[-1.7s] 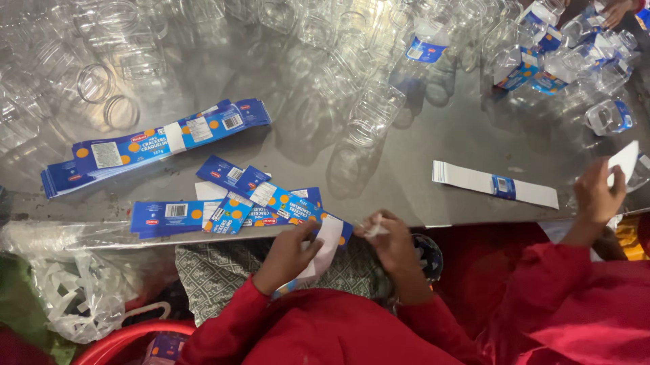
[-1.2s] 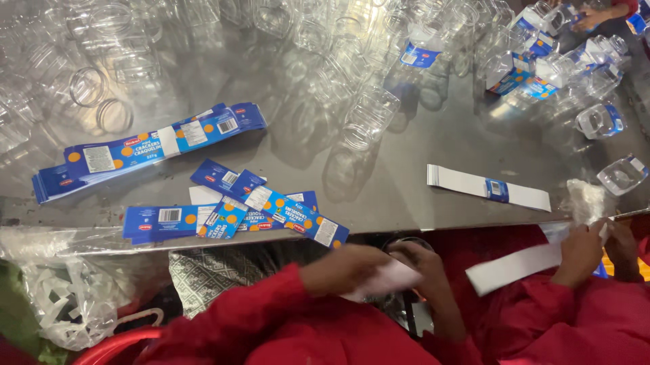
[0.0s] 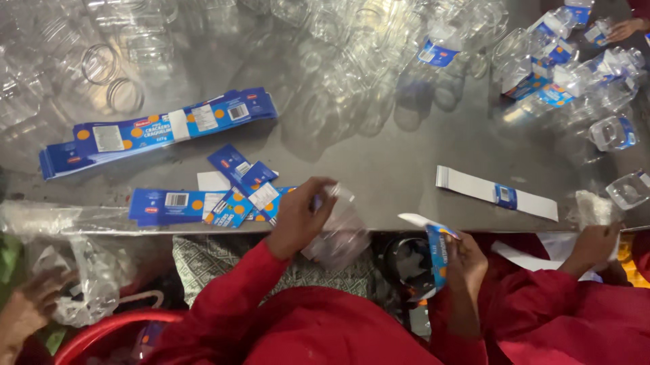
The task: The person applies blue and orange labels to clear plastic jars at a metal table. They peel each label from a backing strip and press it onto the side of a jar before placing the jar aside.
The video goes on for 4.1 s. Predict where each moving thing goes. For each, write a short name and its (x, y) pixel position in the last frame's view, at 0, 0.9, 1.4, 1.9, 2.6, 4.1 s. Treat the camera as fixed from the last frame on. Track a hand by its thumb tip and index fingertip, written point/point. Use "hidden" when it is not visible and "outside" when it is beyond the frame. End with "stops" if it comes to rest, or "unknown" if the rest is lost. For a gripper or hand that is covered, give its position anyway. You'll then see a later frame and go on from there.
clear plastic jar: (337, 228) (311, 267) (318, 255) (310, 206) (266, 244) hidden
blue and orange label: (439, 251) (315, 275) (320, 228) (318, 200) (279, 247) hidden
blue and orange label: (264, 196) (264, 196) (264, 196) (264, 196) (264, 196) (322, 265)
left hand: (333, 198)/(331, 182) (297, 281)/(282, 266) (299, 221)/(302, 219) (298, 226)/(288, 215) (255, 252)/(243, 245) (324, 252)/(325, 239)
right hand: (448, 238)/(445, 234) (335, 254)/(338, 252) (341, 279)/(333, 216) (349, 250)/(342, 229) (344, 230)/(346, 222) (341, 243)/(343, 227)

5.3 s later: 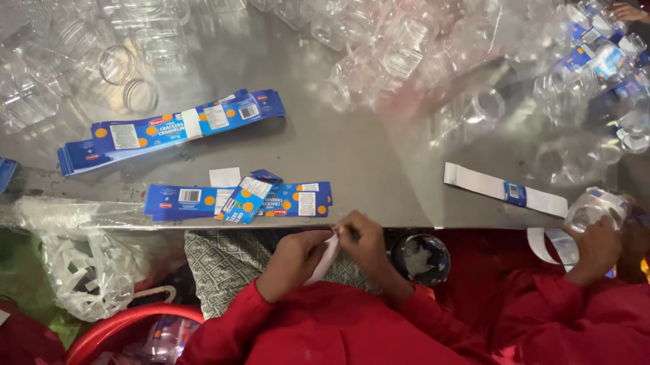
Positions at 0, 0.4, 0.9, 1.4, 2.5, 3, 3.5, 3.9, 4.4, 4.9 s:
blue and orange label: (324, 260) (321, 260) (317, 261) (320, 259) (322, 260) (315, 229) (299, 278) (326, 268) (323, 272) (327, 264)
left hand: (326, 245)/(332, 231) (324, 243)/(329, 228) (325, 241)/(329, 228) (323, 243)/(325, 227) (321, 250)/(327, 230) (302, 216)/(299, 219) (296, 242)/(307, 242) (335, 248)/(334, 230) stops
right hand: (342, 229)/(339, 227) (338, 235)/(338, 228) (333, 235)/(334, 224) (342, 234)/(338, 225) (343, 220)/(339, 223) (322, 268)/(314, 253) (356, 234)/(355, 237) (342, 237)/(344, 223) (345, 240)/(345, 228) (373, 227)/(365, 227)

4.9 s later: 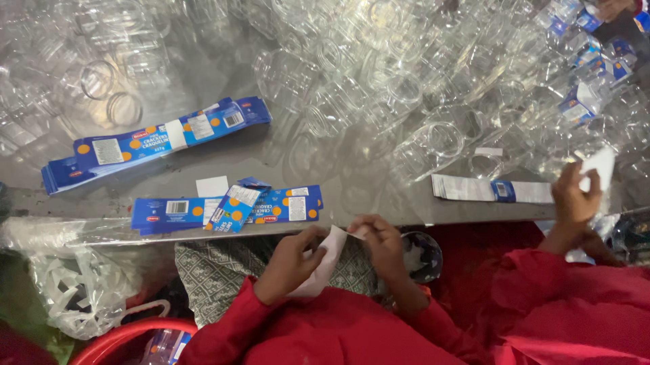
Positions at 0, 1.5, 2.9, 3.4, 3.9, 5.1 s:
clear plastic jar: (333, 109) (333, 109) (314, 261) (311, 260) (302, 197) (299, 215)
blue and orange label: (321, 266) (407, 274) (321, 272) (326, 249) (314, 211) (313, 218)
left hand: (325, 249)/(328, 232) (336, 154)/(334, 131) (301, 278)/(289, 268) (305, 239)/(303, 227) (281, 217)/(275, 207) (309, 240)/(287, 229)
right hand: (365, 226)/(358, 227) (417, 243)/(417, 236) (342, 251)/(353, 251) (339, 262)/(334, 235) (339, 245)/(330, 238) (343, 221)/(342, 198)

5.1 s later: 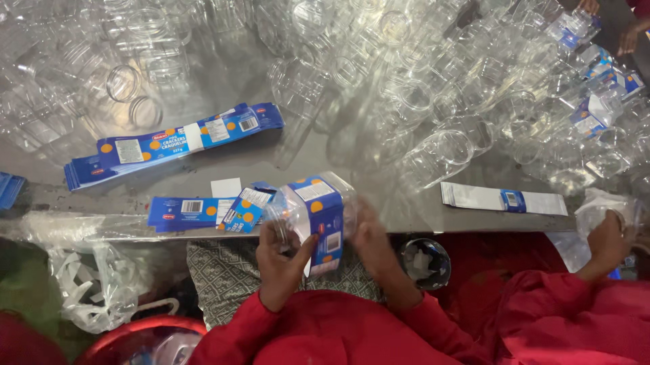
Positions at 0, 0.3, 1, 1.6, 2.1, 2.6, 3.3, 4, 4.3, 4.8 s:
clear plastic jar: (310, 211) (285, 204) hidden hidden hidden hidden hidden hidden hidden hidden
blue and orange label: (321, 218) (301, 209) hidden hidden hidden hidden hidden hidden hidden hidden
blue and orange label: hidden (349, 225) (352, 222) (343, 257) (321, 278) (323, 274) (280, 241) (326, 277) (332, 253) (355, 255)
left hand: (317, 239)/(295, 227) (285, 230)/(273, 227) (307, 308)/(315, 307) (340, 278)/(335, 269) (328, 254)/(330, 242) (326, 253)/(328, 245) (228, 209)/(226, 199) (334, 250)/(334, 239) (329, 248)/(329, 233) (358, 245)/(357, 229)
right hand: (350, 222)/(350, 200) (355, 233)/(346, 229) (359, 223)/(350, 217) (356, 238)/(351, 219) (333, 249)/(331, 240) (334, 247)/(332, 240) (338, 282)/(341, 275) (345, 240)/(344, 229) (357, 226)/(354, 224) (425, 253)/(425, 248)

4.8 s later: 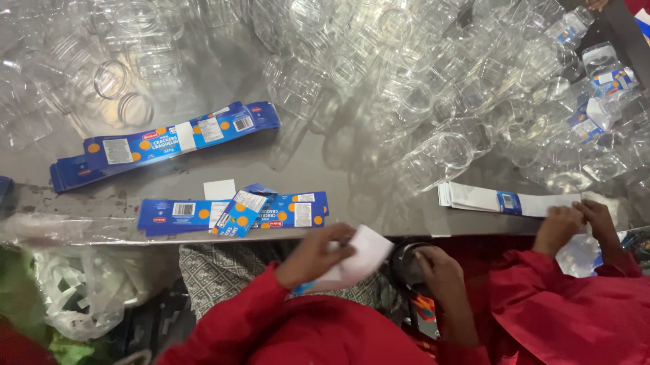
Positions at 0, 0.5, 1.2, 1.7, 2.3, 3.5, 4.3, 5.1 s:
clear plastic jar: hidden hidden (341, 114) (340, 222) (314, 277) (295, 214) (326, 249) (295, 159)
blue and orange label: (350, 262) (397, 278) (493, 258) (426, 266) (333, 292) (308, 237) (335, 249) (305, 161)
left hand: (354, 251)/(353, 235) (362, 187)/(364, 177) (378, 160)/(364, 140) (330, 200)/(320, 185) (296, 288)/(293, 282) (289, 241)/(279, 230) (323, 267)/(306, 248) (282, 182)/(265, 160)
right hand: (421, 258)/(421, 253) (405, 259)/(399, 254) (511, 246)/(512, 241) (430, 249)/(425, 248) (354, 282)/(361, 279) (342, 270)/(337, 251) (363, 225)/(369, 203) (400, 223)/(394, 225)

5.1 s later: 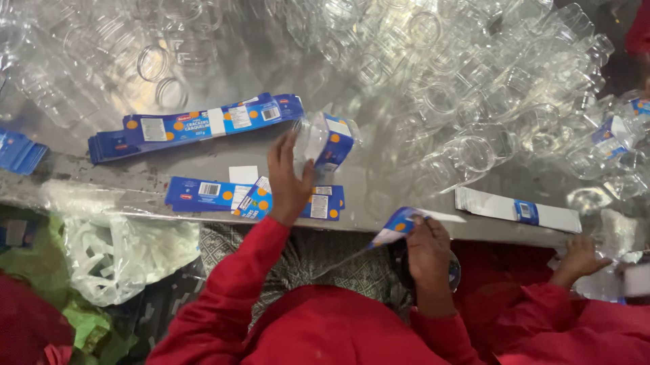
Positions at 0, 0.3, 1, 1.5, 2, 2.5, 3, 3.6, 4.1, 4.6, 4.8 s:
blue and orange label: (396, 227) (375, 254) (330, 228) (353, 257) (336, 267) (340, 263) (309, 232) (350, 260) (346, 263) (393, 265) (418, 306)
left hand: (309, 162)/(296, 139) (354, 231)/(369, 241) (335, 189)/(345, 194) (346, 266)/(342, 258) (338, 251)/(342, 237) (338, 250)/(342, 233) (277, 204)/(276, 190) (350, 254)/(351, 238) (349, 247)/(358, 231) (377, 260)/(395, 248) (446, 287)/(474, 286)
right hand: (419, 216)/(413, 217) (390, 236)/(375, 239) (336, 285)/(331, 278) (358, 239)/(353, 228) (356, 235)/(354, 233) (371, 222)/(362, 226) (345, 286)/(339, 276) (368, 236)/(369, 228) (382, 230)/(379, 230) (425, 262)/(425, 256) (431, 274)/(429, 274)

